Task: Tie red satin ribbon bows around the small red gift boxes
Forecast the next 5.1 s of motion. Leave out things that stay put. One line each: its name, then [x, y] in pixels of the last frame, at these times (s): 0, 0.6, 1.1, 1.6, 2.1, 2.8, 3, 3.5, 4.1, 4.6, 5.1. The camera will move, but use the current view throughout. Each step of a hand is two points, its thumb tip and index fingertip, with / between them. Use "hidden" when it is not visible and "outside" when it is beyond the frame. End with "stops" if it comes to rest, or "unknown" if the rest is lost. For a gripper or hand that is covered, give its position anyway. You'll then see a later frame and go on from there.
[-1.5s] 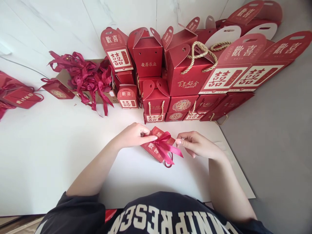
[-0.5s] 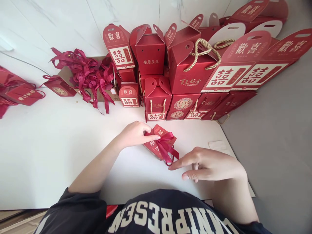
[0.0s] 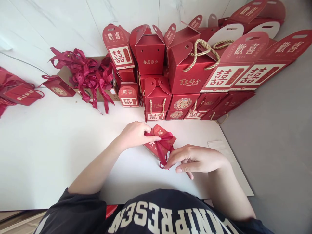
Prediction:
small red gift box with ribbon bow: [159, 141] [161, 140] [161, 142] [160, 143] [160, 143] [160, 145] [157, 149] [13, 134] outside stops
left hand: [161, 139]/[142, 138] [162, 139]/[144, 139] [162, 143]/[145, 141] [157, 151]/[146, 144] [157, 150]/[145, 143] [157, 154]/[164, 125] [154, 162]/[162, 133] [39, 127]/outside [108, 119]/[101, 113] [84, 106]/[76, 101] [84, 113]/[86, 108]
right hand: [178, 172]/[166, 170] [169, 185]/[150, 173] [172, 185]/[160, 183] [168, 138]/[170, 140] [168, 138]/[173, 146] [187, 118]/[184, 126] [181, 122]/[180, 130] [180, 123]/[179, 130] [169, 129]/[171, 136] [165, 133]/[167, 137] [165, 133]/[167, 138]

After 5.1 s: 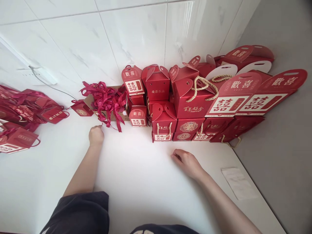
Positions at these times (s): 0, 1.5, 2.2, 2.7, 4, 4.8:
left hand: [100, 130]/[102, 126] [118, 133]/[119, 131] [162, 150]/[160, 148] [162, 149]/[162, 155] [162, 153]/[162, 154] [161, 151]/[163, 152]
right hand: [174, 155]/[176, 160] [169, 154]/[170, 157] [164, 148]/[163, 150] [163, 152]/[162, 152] stops

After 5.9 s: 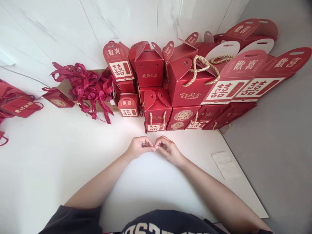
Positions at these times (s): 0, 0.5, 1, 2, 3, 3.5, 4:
tiny gold trinket: [154, 147] [155, 143] [154, 146] [158, 144] [201, 160] [206, 179] [206, 183]
left hand: [155, 151]/[152, 148] [155, 147]/[156, 143] [154, 148]/[154, 148] [158, 150]/[162, 145] [188, 164]/[216, 158] [201, 182]/[220, 176] [212, 194]/[228, 180]
right hand: [156, 148]/[156, 148] [158, 144]/[156, 145] [156, 148]/[154, 148] [164, 144]/[160, 145] [212, 162]/[213, 168] unknown

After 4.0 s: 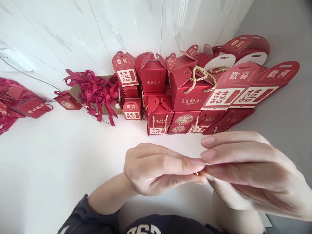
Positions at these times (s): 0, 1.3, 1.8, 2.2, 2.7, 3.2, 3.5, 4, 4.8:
tiny gold trinket: [201, 173] hidden hidden hidden [193, 172] [196, 175] [199, 178] [201, 180] [205, 183]
left hand: [207, 183]/[217, 168] [105, 114]/[104, 114] [107, 113]/[106, 112] [136, 108]/[133, 107] [189, 174]/[180, 171] [190, 176]/[188, 174] [194, 179]/[192, 178] [196, 184]/[190, 183] unknown
right hand: [207, 166]/[206, 174] [204, 139]/[202, 142] [199, 141]/[197, 143] [198, 147]/[196, 149] [191, 176]/[195, 174] [196, 178]/[199, 176] [210, 182]/[204, 179] [208, 185]/[202, 184] [199, 189]/[207, 187]

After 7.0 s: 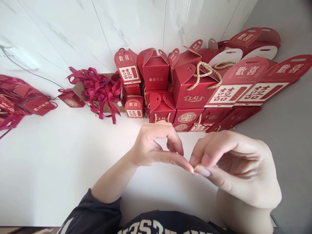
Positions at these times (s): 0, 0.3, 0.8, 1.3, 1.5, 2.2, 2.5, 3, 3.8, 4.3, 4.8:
small red gift box with cord handle: [134, 107] [134, 107] [134, 107] [134, 107] [134, 110] [144, 151] [145, 154] [141, 155] [152, 152] stops
tiny gold trinket: [194, 172] [194, 172] [192, 159] hidden hidden hidden hidden hidden hidden hidden hidden
left hand: [195, 180]/[179, 157] [196, 178]/[178, 159] [193, 169]/[176, 152] [132, 101]/[130, 93] [135, 111]/[133, 105] [156, 164]/[159, 164] [147, 151]/[147, 161] [137, 161]/[131, 161] [134, 140]/[133, 143] [107, 113]/[106, 114] [103, 92]/[105, 93]
right hand: [196, 169]/[206, 171] [195, 169]/[207, 171] [192, 165]/[200, 164] [201, 148]/[198, 155] [197, 151]/[193, 159] [203, 153]/[194, 154] [165, 154]/[163, 158] [151, 154]/[144, 149] [158, 147]/[158, 135] [152, 151]/[149, 150] [156, 151]/[154, 149]

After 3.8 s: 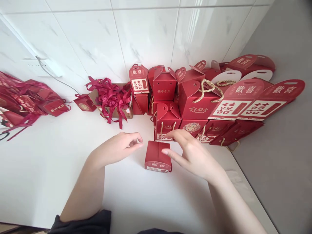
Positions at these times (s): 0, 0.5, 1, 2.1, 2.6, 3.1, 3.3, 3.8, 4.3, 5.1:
red satin ribbon: hidden hidden [109, 103] [159, 140] [165, 130] [184, 135] [179, 138] [169, 142] [164, 135] [175, 146]
left hand: [142, 143]/[140, 147] [118, 118]/[116, 119] [117, 99]/[118, 100] [157, 135]/[156, 152] [152, 116]/[159, 118] [176, 145]/[174, 153] [178, 152]/[179, 154] [173, 140]/[175, 146] [164, 132]/[171, 130] [175, 149]/[178, 155]
right hand: [165, 152]/[164, 140] [157, 156]/[154, 156] [162, 157]/[159, 154] [167, 154]/[163, 160] [178, 158]/[178, 165] [205, 133]/[194, 134] [188, 135]/[182, 127] [177, 142]/[170, 129] [165, 153]/[176, 160] [179, 140]/[176, 150]

